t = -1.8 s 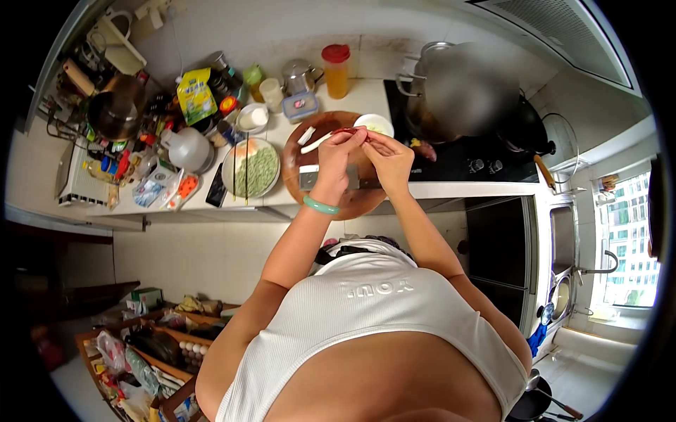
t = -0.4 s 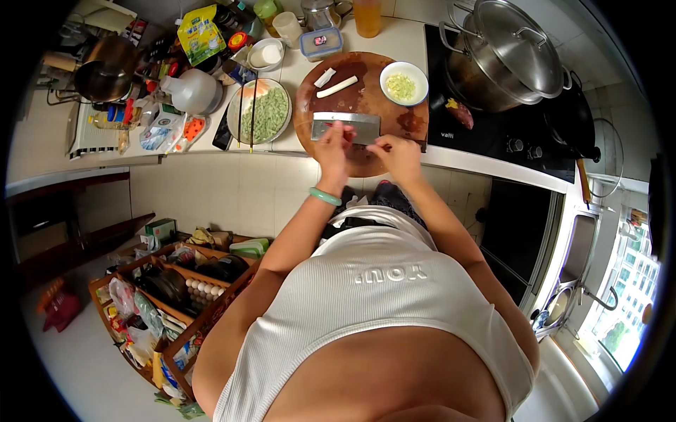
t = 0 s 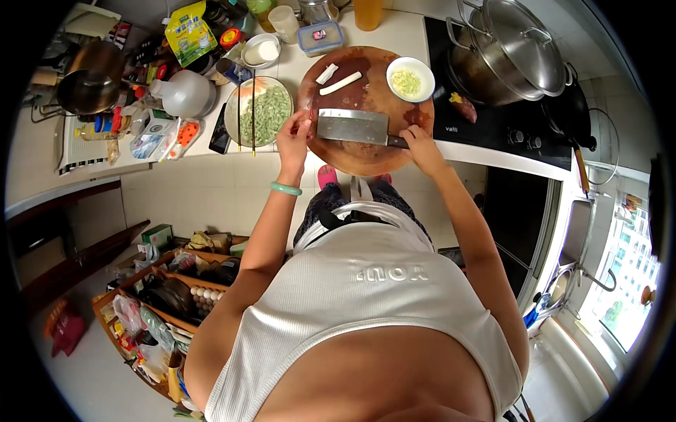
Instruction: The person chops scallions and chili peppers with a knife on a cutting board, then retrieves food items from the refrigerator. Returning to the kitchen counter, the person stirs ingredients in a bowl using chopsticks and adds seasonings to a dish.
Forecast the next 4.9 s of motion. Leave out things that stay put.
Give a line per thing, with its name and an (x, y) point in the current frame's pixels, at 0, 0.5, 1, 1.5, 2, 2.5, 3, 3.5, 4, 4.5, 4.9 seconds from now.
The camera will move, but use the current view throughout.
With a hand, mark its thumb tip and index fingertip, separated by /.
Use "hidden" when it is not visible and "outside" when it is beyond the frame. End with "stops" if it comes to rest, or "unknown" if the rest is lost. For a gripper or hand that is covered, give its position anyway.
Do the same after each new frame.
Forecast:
steel cleaver with dark handle: (359, 129) (381, 131) (378, 126) (365, 133) (367, 136) (368, 137) (359, 125) (358, 129) (357, 132) (351, 124) (362, 132)
red chili pepper: (309, 115) (319, 130) (351, 126) (351, 129) (354, 128) (355, 127) hidden hidden hidden hidden hidden
left hand: (307, 120)/(312, 117) (329, 130)/(326, 125) (345, 124)/(344, 120) (350, 137)/(354, 130) (353, 136)/(355, 126) (346, 138)/(355, 127) (347, 138)/(356, 127) (347, 137)/(355, 128) (343, 137)/(353, 128) stops
right hand: (405, 150)/(401, 133) (399, 165)/(407, 160) (387, 162)/(397, 168) (379, 168)/(390, 169) (387, 169)/(396, 164) (389, 170)/(398, 168) (378, 158)/(386, 158) (379, 161)/(385, 162) (378, 166)/(387, 166) (367, 157)/(379, 158) (380, 169)/(387, 168)

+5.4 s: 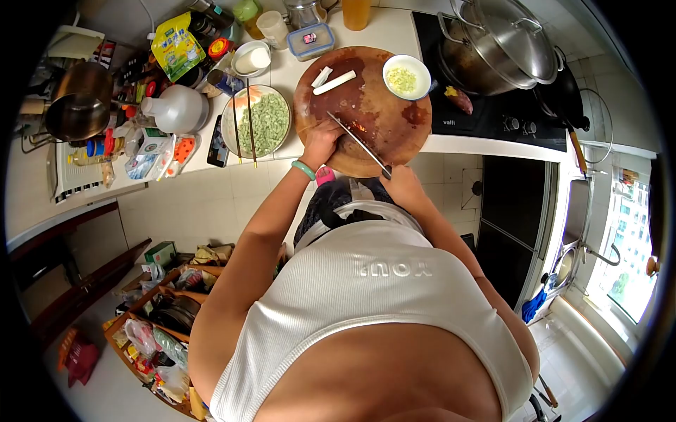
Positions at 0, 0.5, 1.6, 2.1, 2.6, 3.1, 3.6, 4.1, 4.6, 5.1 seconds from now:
steel cleaver with dark handle: (358, 141) (352, 134) (353, 129) (355, 137) (341, 128) (381, 148) (385, 158) (393, 152) (423, 102) (417, 117)
red chili pepper: (353, 128) (356, 128) (355, 126) (357, 125) (355, 126) (359, 126) (361, 124) (368, 147) (408, 81) (408, 90)
left hand: (335, 136)/(346, 129) (335, 135)/(344, 129) (337, 132)/(340, 129) (334, 128)/(334, 127) (335, 130)/(333, 127) (321, 104)/(326, 101) (351, 127)/(365, 120) (365, 148)/(378, 142) (408, 86)/(413, 80) (413, 68)/(420, 64)
right hand: (382, 176)/(388, 176) (373, 170)/(384, 170) (371, 167)/(381, 167) (371, 176)/(381, 179) (358, 165)/(369, 166) (406, 180)/(418, 177) (412, 175)/(421, 155) (407, 170)/(422, 156) (436, 125)/(457, 123) (434, 144)/(456, 143)

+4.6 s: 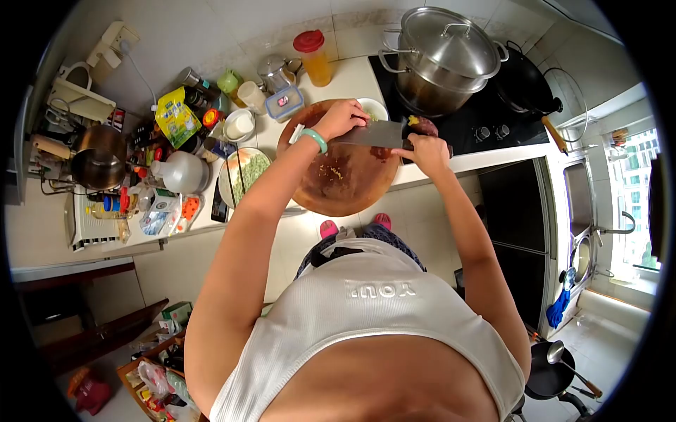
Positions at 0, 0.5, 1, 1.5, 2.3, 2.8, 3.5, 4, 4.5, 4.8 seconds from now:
steel cleaver with dark handle: (378, 135) (377, 150) (381, 170) (375, 200) (368, 181) (386, 138) (381, 156) (385, 187) (415, 176) (412, 146)
red chili pepper: (364, 120) (368, 129) (368, 129) (368, 129) (368, 129) (368, 129) (368, 129) (368, 129) (367, 130) (353, 151)
small white bowl of chopped aromatics: (371, 111) (371, 111) (371, 111) (371, 111) (371, 111) (371, 111) (371, 111) (369, 117) (366, 119) (354, 139)
left hand: (363, 125)/(367, 118) (365, 107)/(371, 103) (357, 116)/(357, 112) (318, 166)/(324, 159) (331, 179)/(343, 170) (350, 134)/(365, 127) (362, 113)/(369, 108) (363, 108)/(364, 102) (359, 127)/(354, 120) (342, 151)/(339, 135)
right hand: (393, 152)/(415, 146) (397, 170)/(420, 164) (400, 192)/(422, 185) (398, 217)/(416, 209) (386, 199)/(400, 187) (401, 160)/(423, 157) (402, 179)/(423, 174) (402, 210)/(422, 211) (421, 207)/(429, 217) (413, 186)/(419, 191)

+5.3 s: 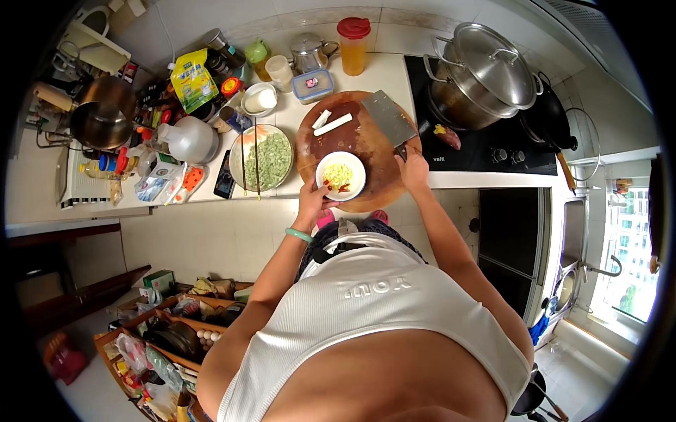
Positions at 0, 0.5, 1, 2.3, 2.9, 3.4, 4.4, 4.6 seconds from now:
short white scallion piece: (321, 118) (321, 118) (322, 118) (446, 318) hidden hidden hidden hidden
clear zip bag of white rice: (187, 183) (187, 183) (187, 183) (187, 183) (187, 183) (187, 183) (187, 183) (210, 179)
left hand: (328, 190)/(324, 171) (326, 188)/(323, 169) (315, 123)/(310, 119) (433, 218)/(441, 216) (395, 217)/(401, 210) (158, 251)/(156, 248) (118, 249)/(116, 246) (113, 231)/(112, 227)
right hand: (396, 157)/(406, 148) (393, 152)/(402, 139) (389, 162)/(392, 149) (451, 318)/(451, 319) (438, 258)/(437, 260) (267, 241)/(272, 233) (202, 172)/(208, 171) (210, 180)/(217, 185)

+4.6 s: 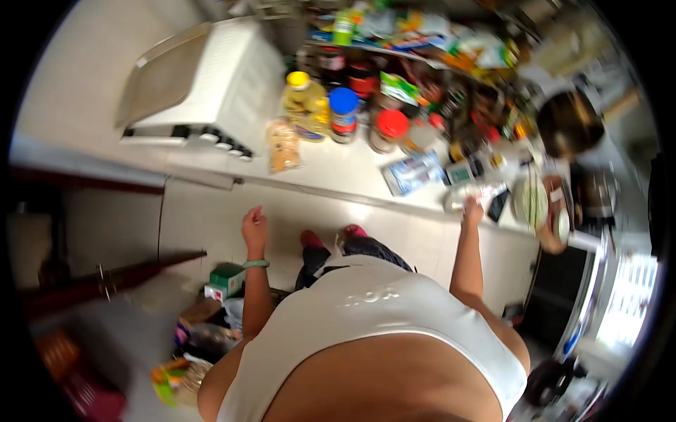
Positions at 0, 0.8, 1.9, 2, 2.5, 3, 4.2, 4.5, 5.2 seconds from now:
clear zip bag of white rice: (472, 197) (271, 186) (59, 218) (55, 217) (48, 230) (42, 241) (58, 286) (63, 297) (92, 330)
left hand: (262, 215)/(258, 207) (242, 208)/(282, 181) (58, 231)/(59, 225) (54, 229)/(56, 224) (48, 238)/(49, 235) (42, 240)/(44, 243) (58, 282)/(62, 289) (64, 295)/(67, 299) (97, 324)/(98, 327)
right hand: (468, 197)/(467, 203) (288, 187)/(299, 191) (58, 206)/(59, 208) (54, 207)/(55, 208) (48, 229)/(49, 227) (42, 240)/(42, 238) (59, 279)/(61, 287) (63, 297)/(66, 302) (89, 326)/(92, 330)

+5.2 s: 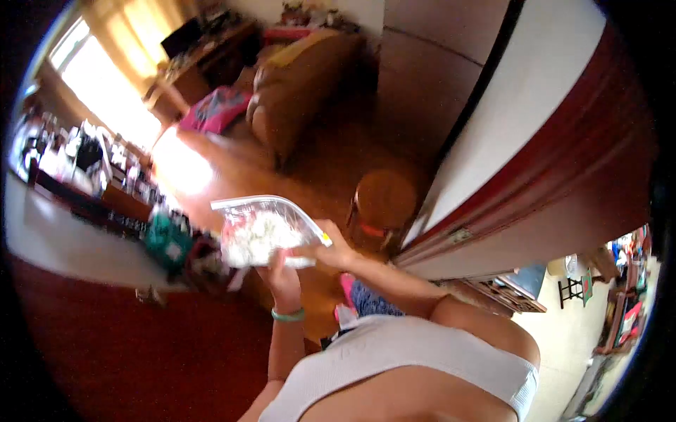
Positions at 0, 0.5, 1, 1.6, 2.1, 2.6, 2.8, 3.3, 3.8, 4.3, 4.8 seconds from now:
clear zip bag of white rice: (264, 232) (306, 111) (337, 66) (339, 46) (345, 49) (401, 20) (431, 17) (452, 27) (444, 16) (442, 14) outside
upper refrigerator door: (444, 23) (444, 23) (444, 23) outside outside (529, 42) (545, 54) (513, 16) stops
left hand: (281, 253)/(268, 241) (291, 104)/(306, 104) (330, 61)/(346, 64) (332, 41)/(346, 43) (340, 43)/(352, 48) (397, 12)/(410, 21) (427, 8)/(441, 19) (449, 18)/(462, 29) (444, 17)/(453, 23) (441, 16)/(446, 20) outside
right hand: (291, 250)/(293, 235) (333, 102)/(330, 80) (397, 2)/outside outside outside (477, 61)/(506, 79) (518, 83)/(540, 104) (465, 46)/(481, 41) (432, 17)/(453, 14) (427, 22)/(440, 11) outside

